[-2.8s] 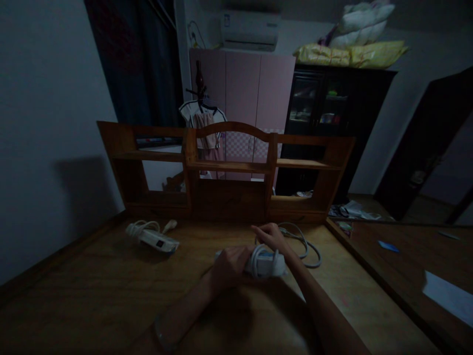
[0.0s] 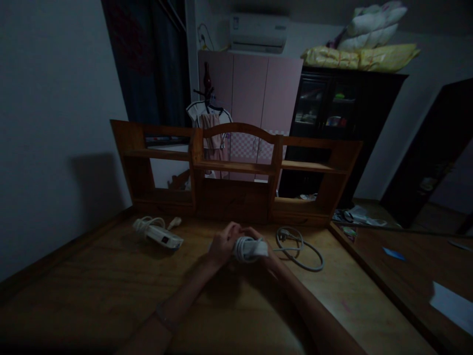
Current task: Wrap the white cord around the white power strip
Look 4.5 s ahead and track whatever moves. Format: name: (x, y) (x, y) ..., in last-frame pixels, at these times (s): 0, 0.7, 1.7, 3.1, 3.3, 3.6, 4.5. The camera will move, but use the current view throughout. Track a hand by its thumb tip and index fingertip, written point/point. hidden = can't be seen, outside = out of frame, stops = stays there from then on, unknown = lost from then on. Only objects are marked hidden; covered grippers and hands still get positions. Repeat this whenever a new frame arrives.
white power strip with cord: (242, 248) (237, 236) (237, 239) (233, 224) (223, 218) (225, 220) (252, 251)
left hand: (237, 227)/(242, 232) (238, 227)/(242, 225) (249, 243)/(248, 235) (238, 232)/(231, 218) (227, 228)/(219, 212) (223, 232)/(221, 210) (241, 248)/(259, 241)
right hand: (246, 241)/(243, 241) (247, 234)/(250, 235) (253, 230)/(256, 236) (256, 231)/(258, 235) (261, 229)/(263, 233) (253, 232)/(255, 236) (259, 238)/(265, 235)

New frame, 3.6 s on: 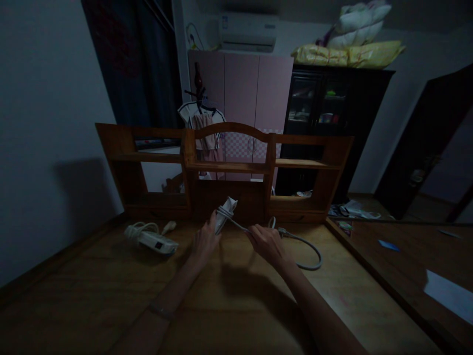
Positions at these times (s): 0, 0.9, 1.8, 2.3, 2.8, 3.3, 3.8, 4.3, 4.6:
white power strip with cord: (220, 222) (249, 252) (251, 253) (251, 244) (219, 218) (221, 220) (233, 234) (256, 264) (260, 265)
left hand: (219, 233)/(216, 212) (237, 249)/(255, 240) (243, 251)/(259, 241) (242, 246)/(245, 229) (224, 226)/(214, 213) (225, 230)/(219, 214) (221, 237)/(238, 223) (249, 251)/(260, 245) (252, 257)/(261, 248)
right hand: (249, 233)/(251, 236) (255, 238)/(261, 235) (261, 230)/(268, 232) unknown

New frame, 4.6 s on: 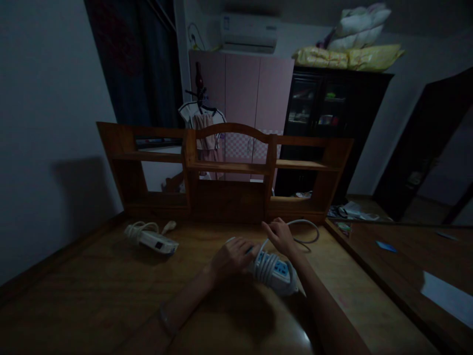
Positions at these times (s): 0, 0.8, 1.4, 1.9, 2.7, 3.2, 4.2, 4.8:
white power strip with cord: (261, 265) (242, 234) (240, 235) (242, 239) (241, 237) (241, 237) (241, 237) (225, 233)
left hand: (252, 257)/(261, 249) (242, 242)/(238, 227) (247, 244)/(243, 231) (249, 249)/(244, 236) (247, 246)/(240, 226) (247, 246)/(241, 227) (247, 246)/(240, 229) (237, 234)/(231, 231)
right hand: (264, 224)/(269, 239) (259, 225)/(256, 238) (247, 233)/(250, 238) (247, 233)/(254, 241) (247, 232)/(254, 238) (247, 233)/(253, 238) (247, 233)/(254, 237) (256, 231)/(265, 234)

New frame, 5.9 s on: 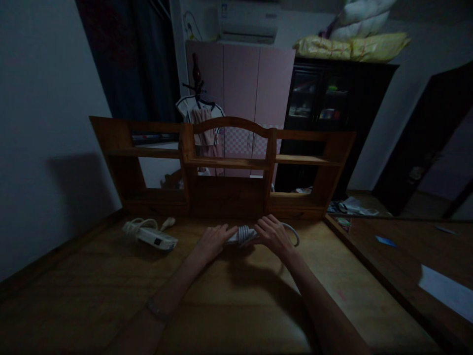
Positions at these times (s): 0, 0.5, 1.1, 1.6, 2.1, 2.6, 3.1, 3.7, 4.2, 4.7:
white power strip with cord: (235, 237) (245, 246) (250, 253) (254, 257) (261, 265) (263, 262) (222, 217) (215, 219) (222, 223) (235, 229)
left hand: (222, 241)/(238, 229) (239, 248)/(249, 240) (244, 250)/(257, 244) (251, 252)/(260, 247) (255, 259)/(264, 254) (253, 259)/(268, 248) (233, 223)/(220, 210) (227, 221)/(218, 216) (234, 226)/(230, 225) (244, 238)/(240, 227)
right hand: (249, 239)/(257, 234) (253, 247)/(263, 235) (254, 233)/(265, 233) (254, 231)/(267, 235) (265, 220)/(270, 228) (265, 220)/(270, 227) (269, 226)/(268, 224) (273, 231)/(266, 225) (253, 238)/(248, 223) (246, 228)/(250, 227)

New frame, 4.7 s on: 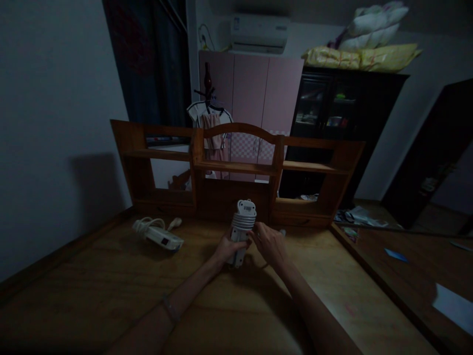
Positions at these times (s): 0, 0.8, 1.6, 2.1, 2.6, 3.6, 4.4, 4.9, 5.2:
white power strip with cord: (241, 233) (237, 233) (232, 230) (237, 229) (227, 219) (234, 232) (235, 234) (236, 231) (236, 229)
left hand: (250, 242)/(245, 232) (247, 238)/(243, 237) (242, 236)/(234, 227) (238, 240)/(233, 216) (230, 228)/(217, 211) (222, 240)/(233, 216) stops
right hand: (251, 233)/(255, 232) (250, 233)/(249, 231) (253, 235)/(253, 236) (252, 237)/(251, 238) (262, 235)/(255, 227) (247, 250)/(244, 249) (248, 251)/(245, 251) (247, 248)/(242, 247) (252, 242)/(244, 237)

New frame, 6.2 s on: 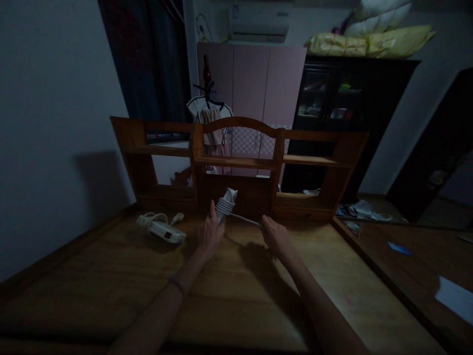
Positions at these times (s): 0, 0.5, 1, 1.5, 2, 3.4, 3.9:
white power strip with cord: (221, 212) (223, 217) (239, 229) (248, 241) (249, 242) (250, 243) (259, 244)
left hand: (224, 220)/(213, 201) (217, 227)/(217, 211) (230, 232)/(239, 220) (244, 241)/(252, 232) (244, 241)/(251, 234) (238, 246)/(254, 232) (254, 252)/(254, 239)
right hand: (265, 228)/(262, 220) (248, 244)/(251, 248) (253, 232)/(256, 237) (265, 231)/(264, 237) (265, 221)/(262, 224) (259, 225)/(257, 224) (266, 229)/(264, 232)

